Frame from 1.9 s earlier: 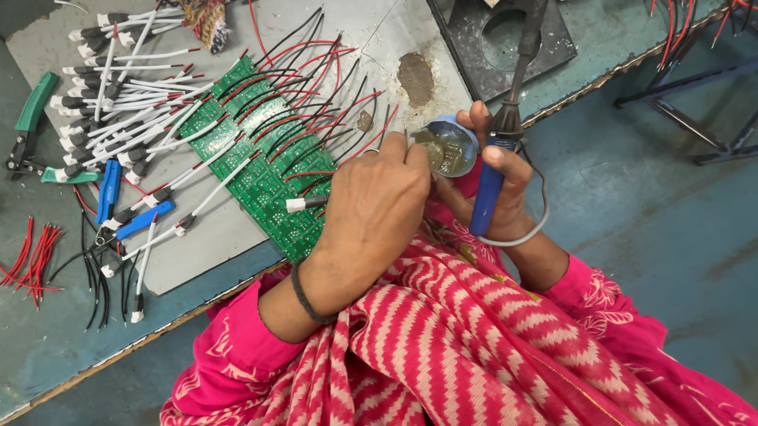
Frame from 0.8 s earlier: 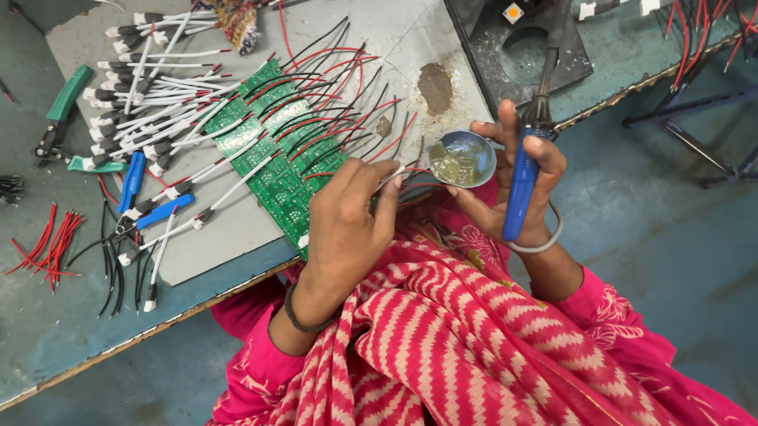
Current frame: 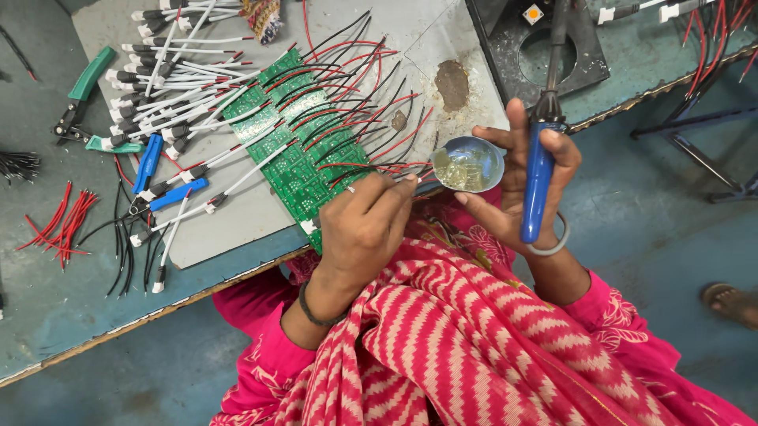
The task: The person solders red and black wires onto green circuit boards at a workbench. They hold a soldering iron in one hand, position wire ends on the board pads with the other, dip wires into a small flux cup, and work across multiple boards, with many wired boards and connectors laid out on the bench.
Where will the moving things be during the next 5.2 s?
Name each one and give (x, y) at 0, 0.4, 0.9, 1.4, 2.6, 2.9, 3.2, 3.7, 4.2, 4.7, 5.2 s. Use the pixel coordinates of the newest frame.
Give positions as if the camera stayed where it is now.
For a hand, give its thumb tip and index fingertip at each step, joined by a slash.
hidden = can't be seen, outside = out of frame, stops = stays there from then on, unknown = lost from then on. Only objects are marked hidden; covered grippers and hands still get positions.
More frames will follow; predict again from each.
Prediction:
blue-handled soldering iron: (547, 121) (558, 115) (547, 122) (548, 127) (549, 141) (562, 130) (547, 115) (538, 109) (550, 102) (543, 114) (546, 108)
white cable with connector: (368, 198) (369, 199) (373, 210) (375, 212) (375, 215) (373, 214) (372, 210) (369, 201) (365, 202) (375, 214) (374, 212)
right hand: (457, 195)/(540, 140) (468, 191)/(551, 132) (459, 199)/(538, 143) (461, 201)/(539, 151) (464, 200)/(535, 167) (471, 194)/(549, 157) (464, 196)/(540, 135) (462, 198)/(534, 129) (471, 191)/(548, 127) (462, 200)/(538, 136) (467, 195)/(543, 128)

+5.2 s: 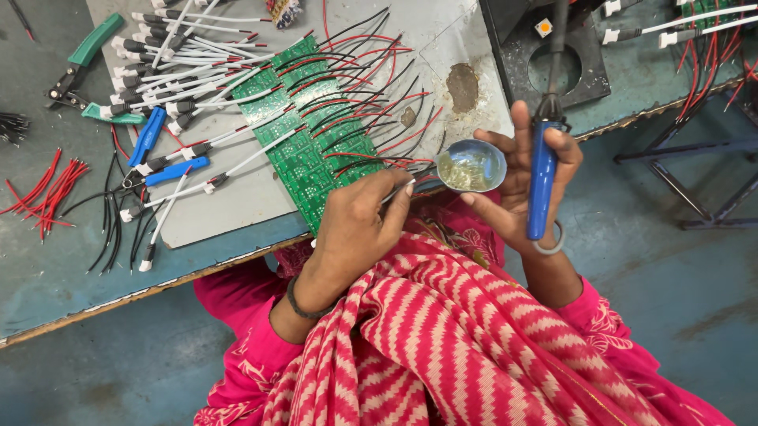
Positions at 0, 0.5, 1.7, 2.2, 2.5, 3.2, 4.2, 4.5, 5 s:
blue-handled soldering iron: (547, 120) (555, 111) (540, 115) (542, 113) (546, 109) (545, 110) (543, 138) (544, 145) (544, 145)
small blue flux cup: (471, 167) (477, 161) (464, 167) (466, 165) (469, 159) (467, 163) (453, 182) stops
left hand: (408, 189)/(406, 178) (402, 189)/(399, 182) (406, 192)/(397, 188) (404, 188)/(408, 164) (403, 187)/(399, 180) (400, 186)/(396, 183) (410, 194)/(404, 201) stops
right hand: (464, 199)/(543, 138) (470, 194)/(552, 134) (462, 199)/(536, 138) (464, 195)/(539, 135) (466, 189)/(542, 132) (466, 192)/(541, 136) (450, 210)/(531, 168) stops

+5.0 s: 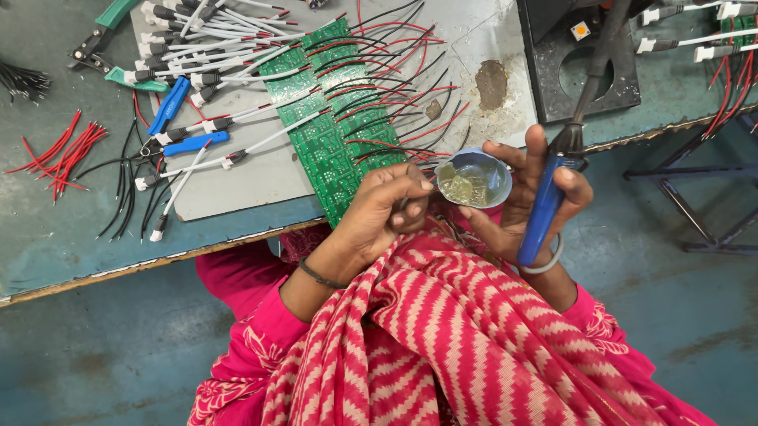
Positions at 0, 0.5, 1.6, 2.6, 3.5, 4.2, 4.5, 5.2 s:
blue-handled soldering iron: (566, 150) (590, 124) (622, 113) (631, 161) (512, 166) (506, 162) (504, 160) (466, 165)
small blue flux cup: (475, 180) (499, 152) (503, 108) stops
white cable with connector: (396, 205) (397, 202) (305, 174) (281, 166) (352, 223) (359, 205) (359, 205) (340, 208)
left hand: (423, 187)/(413, 195) (426, 186)/(421, 190) (350, 166)/(340, 164) (308, 152)/(309, 143) (387, 208)/(386, 196) (402, 195)/(397, 183) (400, 194)/(397, 182) (368, 189)/(367, 179)
right hand: (462, 207)/(551, 177) (483, 180)/(577, 145) (522, 150)/(604, 129) (520, 198)/(611, 188) (451, 210)/(497, 194) (449, 209)/(491, 189) (448, 207)/(490, 187) (422, 215)/(453, 189)

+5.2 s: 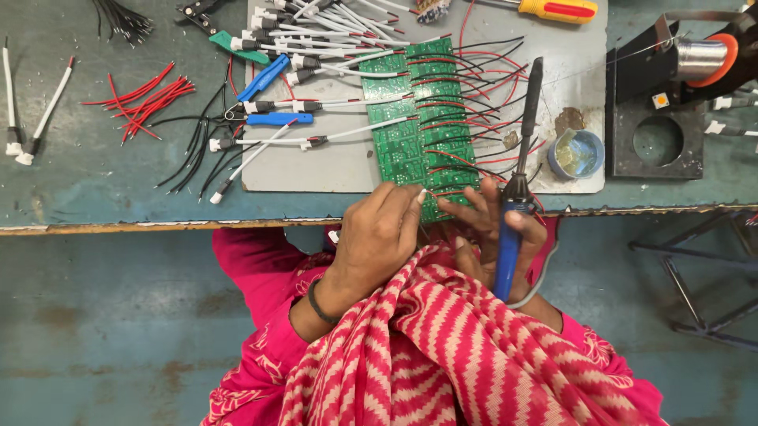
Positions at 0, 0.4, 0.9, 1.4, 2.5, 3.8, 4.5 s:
blue-handled soldering iron: (516, 199) (538, 189) (620, 166) (621, 166) (636, 188) (650, 184) (637, 174)
white cable with connector: (386, 213) (367, 200) (360, 161) (367, 169) stops
left hand: (418, 200)/(419, 191) (410, 194)/(408, 187) (408, 159)/(406, 152) (414, 165)/(412, 159) (410, 159)/(405, 156) (404, 162)/(399, 161) (404, 162)/(398, 162)
right hand: (458, 238)/(504, 219) (471, 228)/(526, 208) (534, 209)/(618, 182) (568, 205)/(639, 180) (679, 182)/(649, 174) (683, 179)/(671, 176) (660, 168)/(651, 168)

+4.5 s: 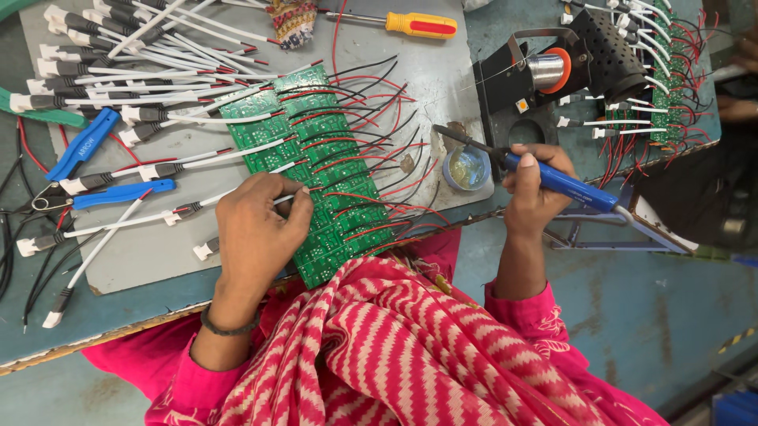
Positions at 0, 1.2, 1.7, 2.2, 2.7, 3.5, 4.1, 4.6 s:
blue-handled soldering iron: (513, 162) (509, 155) (463, 173) (439, 176) (443, 176) (433, 182) (447, 177) (444, 179)
white cable with connector: (259, 214) (275, 202) (276, 207) (277, 206) (279, 205) stops
left hand: (303, 192)/(296, 193) (317, 176)/(306, 177) (318, 179)/(307, 180) (319, 178)/(310, 179) (322, 178)/(311, 178) (325, 178)/(314, 177) stops
right hand: (529, 155)/(522, 155) (548, 146)/(526, 148) (491, 165)/(487, 157) (460, 166)/(452, 160) (462, 167)/(455, 160) (445, 182)/(448, 175) (467, 171)/(457, 161) (462, 173)/(453, 164)

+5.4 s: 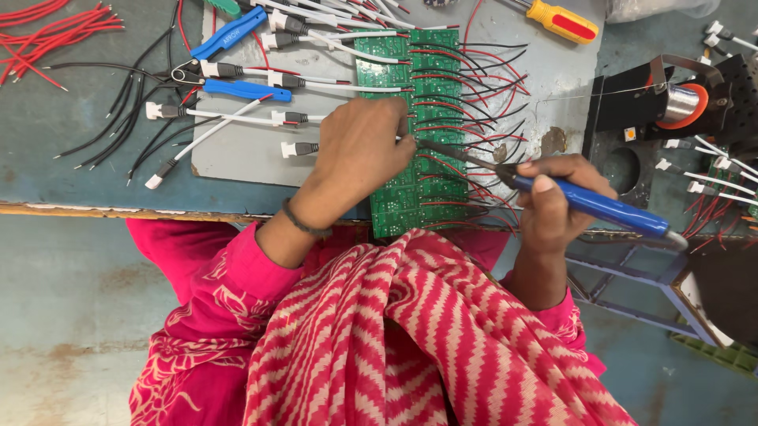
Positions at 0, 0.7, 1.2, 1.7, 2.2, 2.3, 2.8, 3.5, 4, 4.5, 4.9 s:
blue-handled soldering iron: (521, 179) (517, 169) (504, 172) (521, 169) (619, 186) (614, 187) (584, 164) (594, 163) (544, 172) (504, 169) (508, 168)
white cable with connector: (348, 143) (346, 137) (347, 137) (346, 133) (336, 138) (330, 137) (320, 138) (325, 128) (338, 126) stops
left hand: (406, 138)/(395, 133) (400, 132)/(389, 130) (402, 133)/(390, 130) (399, 133)/(388, 131) (393, 136)/(382, 128) (392, 140)/(381, 129) (377, 142)/(378, 135) (380, 141)/(379, 133) (387, 128)/(380, 126) (394, 132)/(384, 128) (394, 130)/(384, 126)
right hand: (543, 177)/(531, 167) (540, 167)/(530, 160) (525, 168)/(515, 162) (547, 171)/(533, 161) (656, 196)/(644, 185) (650, 192)/(639, 184) (604, 160)/(595, 157) (618, 164)/(610, 160) (576, 174)/(564, 165) (530, 165)/(519, 158) (533, 166)/(522, 160)

